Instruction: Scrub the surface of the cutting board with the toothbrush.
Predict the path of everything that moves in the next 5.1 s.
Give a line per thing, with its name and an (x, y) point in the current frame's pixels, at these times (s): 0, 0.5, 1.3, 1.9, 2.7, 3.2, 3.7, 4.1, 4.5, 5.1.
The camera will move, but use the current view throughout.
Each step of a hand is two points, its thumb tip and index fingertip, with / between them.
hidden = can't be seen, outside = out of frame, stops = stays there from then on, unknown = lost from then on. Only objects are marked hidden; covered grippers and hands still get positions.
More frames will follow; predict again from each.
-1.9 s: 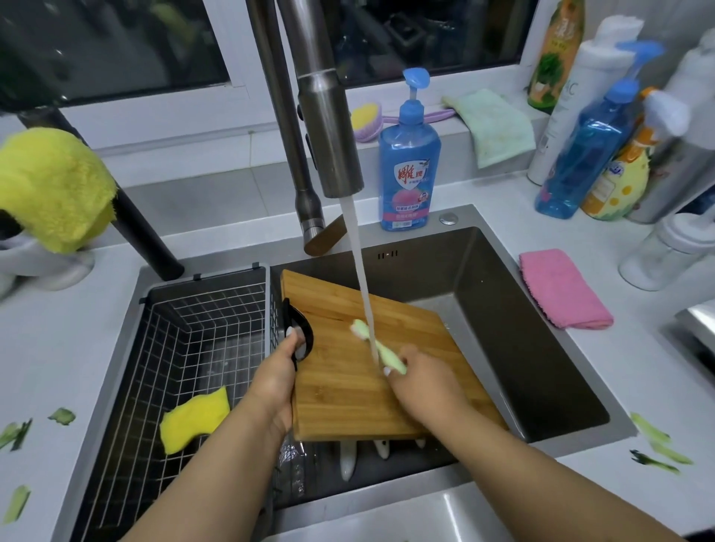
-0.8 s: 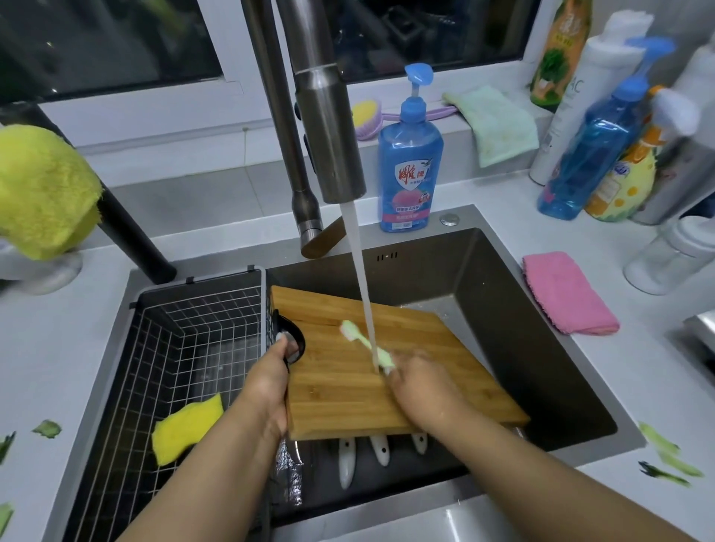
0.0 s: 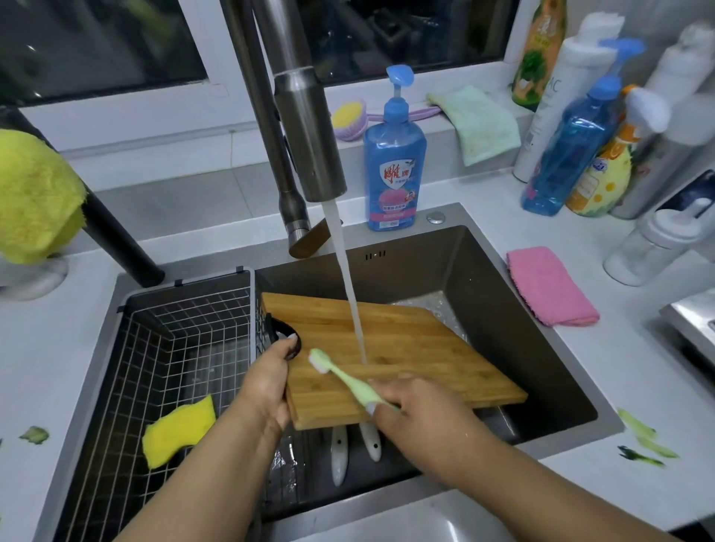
bamboo cutting board: (378, 360) (368, 348) (335, 342) (333, 342) (285, 349) (264, 350) (235, 354) (191, 345) (122, 363) (146, 380)
light green toothbrush: (355, 386) (389, 377) (361, 382) (367, 394) (396, 318) (378, 335) (328, 334) (276, 318) (199, 329) (198, 356)
left hand: (300, 337)/(322, 347) (299, 325)/(319, 328) (266, 326)/(277, 328) (263, 332)/(278, 332) (190, 335)/(213, 334) (100, 352)/(132, 366) outside/(26, 390) outside outside outside
right hand: (368, 394)/(358, 378) (401, 390)/(392, 378) (361, 402)/(351, 384) (380, 418)/(360, 394) (394, 326)/(404, 338) (375, 349)/(386, 360) (325, 348)/(342, 353) (272, 334)/(292, 338) (193, 347)/(219, 350) (193, 371)/(218, 373)

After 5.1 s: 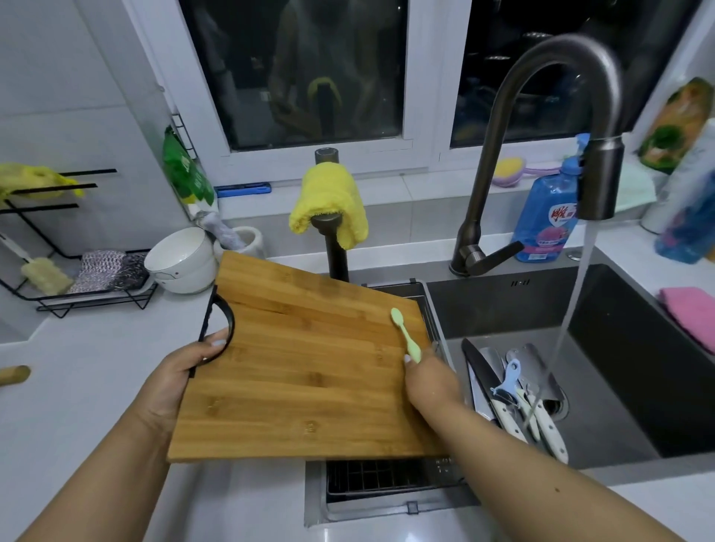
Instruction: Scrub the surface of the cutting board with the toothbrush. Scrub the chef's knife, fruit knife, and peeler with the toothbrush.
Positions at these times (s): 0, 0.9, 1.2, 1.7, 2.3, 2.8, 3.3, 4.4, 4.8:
bamboo cutting board: (308, 369) (322, 385) (319, 385) (326, 382) (318, 384) (292, 385) stops
light green toothbrush: (409, 341) (405, 353) (406, 355) (403, 354) (408, 336) (512, 335) (580, 365) (570, 374) (591, 367)
white-handled cleaver with rounded tip: (540, 402) (540, 402) (540, 402) (540, 402) (540, 402) (540, 402) (540, 402) (545, 382) (549, 363)
left hand: (229, 341)/(258, 328) (250, 342)/(267, 354) (258, 339)/(252, 370) (280, 344)/(231, 341) (362, 331)/(342, 309) (497, 339)/(490, 324) (548, 369)/(541, 375) (555, 388)/(575, 400) (558, 397)/(550, 389)
right hand: (411, 351)/(420, 358) (401, 362)/(408, 372) (405, 363)/(411, 373) (402, 364)/(407, 373) (410, 348)/(413, 354) (521, 347)/(525, 359) (587, 390)/(602, 393) (560, 382)/(562, 389) (599, 379)/(612, 378)

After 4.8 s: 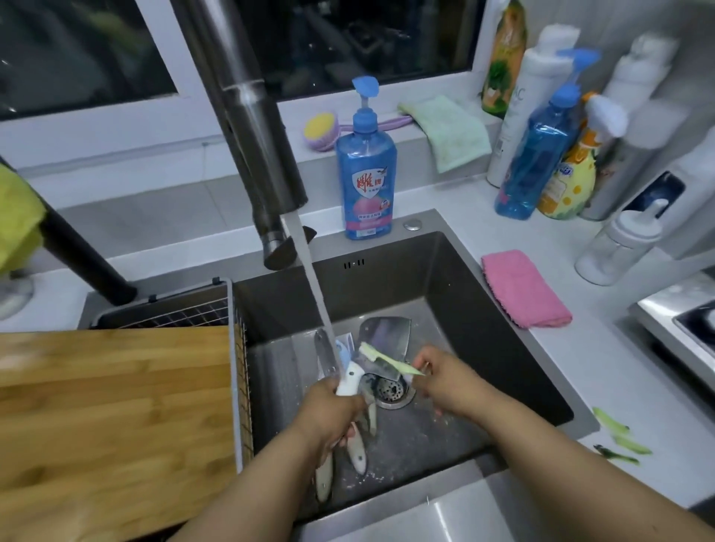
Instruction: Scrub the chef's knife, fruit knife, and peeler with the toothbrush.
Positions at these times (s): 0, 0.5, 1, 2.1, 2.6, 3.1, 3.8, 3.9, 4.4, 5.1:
light green toothbrush: (397, 364) (392, 349) (387, 351) (377, 346) (381, 358) (380, 363) (358, 365) (386, 340) (413, 326) (356, 352)
white-handled cleaver with rounded tip: (366, 360) (349, 359) (350, 354) (345, 374) (331, 364) (329, 360) (323, 357) (325, 360) (324, 374) (216, 369)
left hand: (362, 405)/(355, 396) (328, 410)/(322, 400) (329, 408)/(318, 388) (338, 438)/(359, 422) (326, 418)/(349, 406) (327, 414)/(337, 397) (320, 417)/(320, 397) (316, 419)/(320, 400) (323, 436)/(309, 397) (202, 403)/(208, 419)
right hand: (404, 376)/(416, 374) (400, 365)/(404, 357) (395, 370)/(401, 364) (387, 363)/(387, 359) (392, 377)/(391, 369) (388, 379)/(391, 379) (371, 380)/(372, 375) (394, 358)/(397, 352) (418, 341)/(424, 339) (363, 369)/(369, 371)

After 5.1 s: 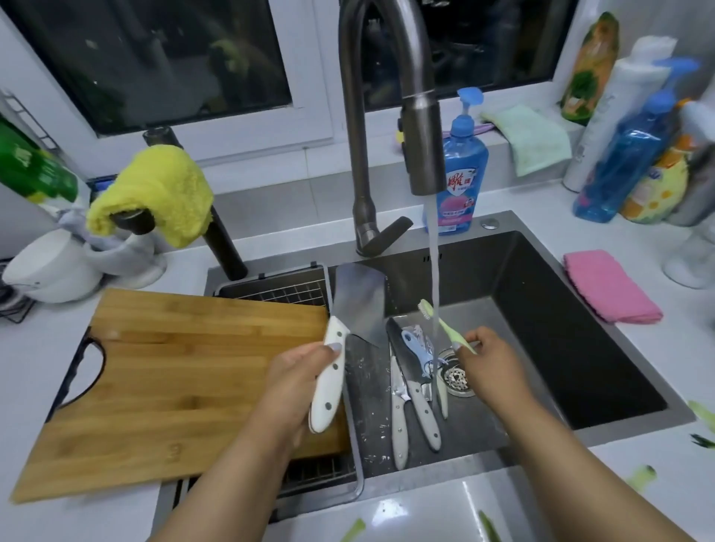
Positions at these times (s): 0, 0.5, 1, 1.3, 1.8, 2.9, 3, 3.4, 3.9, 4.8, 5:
light green toothbrush: (449, 330) (435, 332) (449, 338) (470, 339) (474, 345) (477, 340) (478, 341) (462, 357) (483, 347) (483, 341) (460, 350)
white-handled cleaver with rounded tip: (349, 324) (296, 360) (317, 370) stops
slim white-handled knife: (412, 381) (412, 381) (412, 381) (412, 381) (412, 381) (404, 351) (406, 356) (423, 350) (435, 367) (430, 357) (436, 352)
left hand: (339, 350)/(347, 361) (292, 378)/(292, 399) (312, 392)/(308, 408) (326, 343)/(320, 334) (437, 366)/(432, 369) (402, 376)/(395, 380) (404, 375)/(392, 373) (413, 384)/(405, 377) (425, 391)/(414, 386) (420, 365)/(429, 387) (440, 375)/(438, 382)
right hand: (456, 345)/(461, 347) (443, 346)/(449, 353) (456, 351)/(464, 357) (476, 350)/(485, 358) (482, 352)/(490, 356) (487, 349)/(493, 350) (485, 351)/(490, 352) (475, 374)/(470, 363) (491, 364)/(488, 354) (493, 356)/(488, 348) (471, 367)/(469, 358)

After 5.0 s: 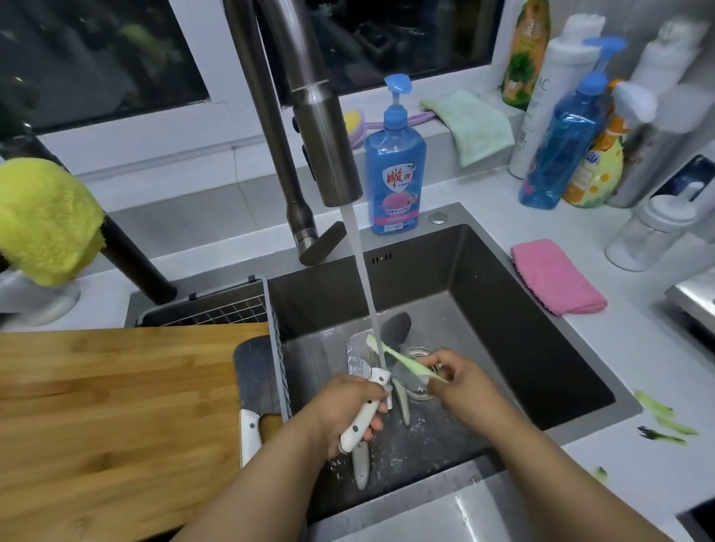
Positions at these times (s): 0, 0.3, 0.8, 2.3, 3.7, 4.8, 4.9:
light green toothbrush: (409, 362) (399, 362) (422, 347) (426, 332) (411, 337) stops
slim white-handled knife: (380, 371) (378, 365) (381, 366) (386, 361) (332, 362) (253, 405) (256, 403)
left hand: (388, 394)/(386, 401) (386, 392)/(382, 393) (387, 388)/(385, 388) (390, 398)/(389, 390) (330, 386)/(332, 387) (258, 421)/(249, 439) (255, 412)/(249, 429)
right hand: (422, 379)/(417, 371) (420, 378)/(413, 368) (439, 367)/(433, 357) (437, 346)/(435, 343) (419, 349)/(416, 339) (413, 353)/(414, 346) (415, 351)/(416, 346)

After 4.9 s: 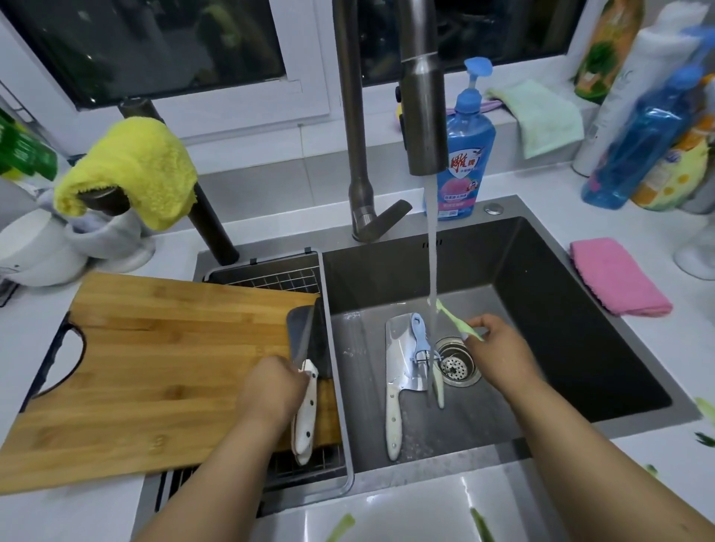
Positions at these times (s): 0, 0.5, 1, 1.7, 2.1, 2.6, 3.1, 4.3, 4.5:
light green toothbrush: (459, 322) (469, 324) (471, 325) (480, 323) (464, 338) (464, 358) (477, 336) (490, 334) (468, 355)
broad white-handled chef's knife: (399, 373) (399, 373) (405, 366) (395, 349) (401, 340) (446, 343) (457, 346) (444, 345) (444, 343)
left hand: (308, 369)/(302, 383) (426, 341)/(420, 354) (404, 384)/(393, 382) (394, 364)/(370, 364) (399, 356)/(368, 353) (420, 377)/(408, 368) (429, 374)/(416, 364) (452, 361)/(452, 381) (454, 382)/(449, 384)
right hand: (463, 333)/(464, 328) (475, 332)/(475, 330) (475, 331)/(479, 331) (485, 332)/(487, 331) (473, 352)/(472, 344) (479, 370)/(473, 361) (491, 348)/(482, 339) (502, 349)/(499, 341) (486, 366)/(484, 360)

